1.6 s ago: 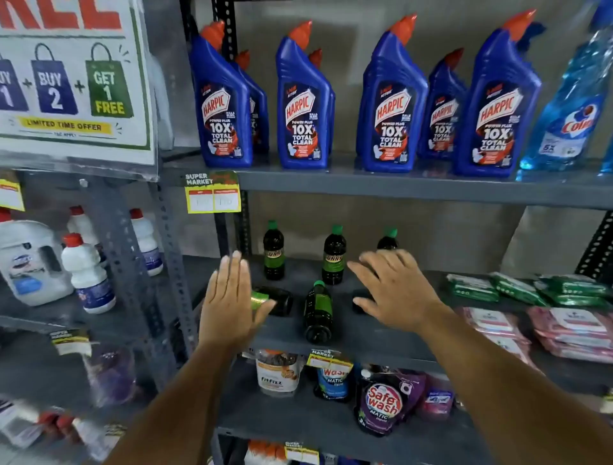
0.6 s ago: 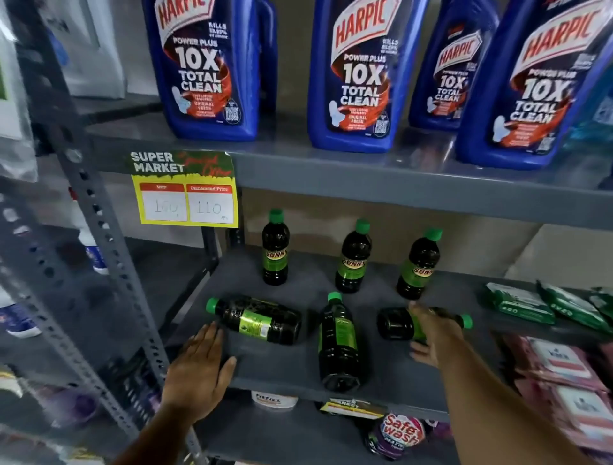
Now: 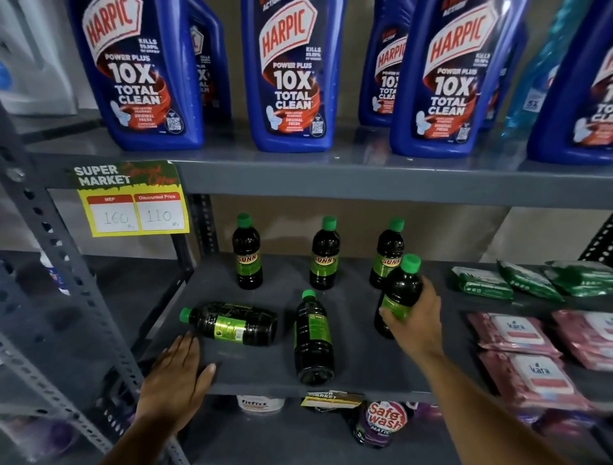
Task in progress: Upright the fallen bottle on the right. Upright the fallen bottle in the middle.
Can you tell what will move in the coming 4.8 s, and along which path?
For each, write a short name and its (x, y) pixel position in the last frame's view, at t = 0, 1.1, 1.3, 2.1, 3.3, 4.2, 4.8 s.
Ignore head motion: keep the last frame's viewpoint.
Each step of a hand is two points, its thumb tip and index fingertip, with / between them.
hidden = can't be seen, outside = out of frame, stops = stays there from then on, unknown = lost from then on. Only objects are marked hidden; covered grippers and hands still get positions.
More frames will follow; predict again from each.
dark Sunny bottle with green cap: (313, 338) (313, 338) (313, 338) (312, 340) (330, 299) stops
right hand: (381, 314)/(413, 280) (383, 326)/(402, 306) (383, 326)/(403, 306) (295, 320)/(316, 330) (305, 317)/(345, 285) (309, 326)/(338, 290) (255, 347)/(267, 307)

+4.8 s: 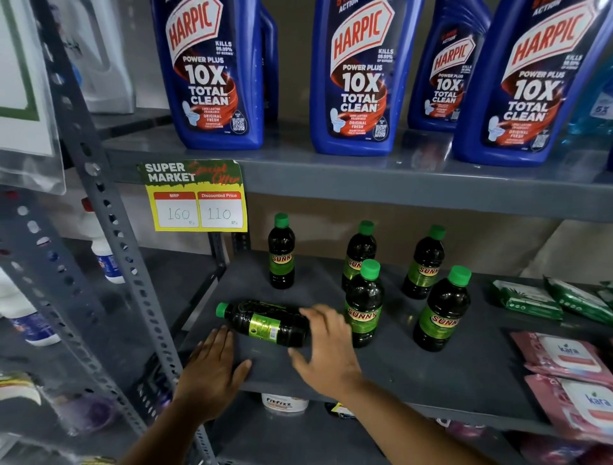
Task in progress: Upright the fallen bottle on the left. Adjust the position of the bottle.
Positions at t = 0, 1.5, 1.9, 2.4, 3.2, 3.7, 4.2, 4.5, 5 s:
dark Sunny bottle with green cap: (363, 305) (363, 305) (363, 305) (363, 305) (363, 305) (363, 305) (361, 314) (365, 333) (363, 336)
dark Sunny bottle with green cap: (265, 322) (277, 294) (275, 296) (275, 299) (265, 327) stops
left hand: (247, 359)/(227, 328) (243, 361)/(225, 344) (244, 357)/(227, 339) (239, 353)/(227, 332) (238, 355)/(227, 327) (239, 355)/(228, 328) (240, 355)/(227, 329) (240, 356)/(226, 335) (239, 358)/(227, 329)
right hand: (290, 348)/(302, 309) (256, 327)/(288, 295) (262, 328)/(282, 297) (267, 332)/(281, 304) (256, 361)/(273, 327) (340, 333)/(376, 313) (339, 346)/(367, 314) (340, 367)/(369, 331) (420, 330)/(464, 324)

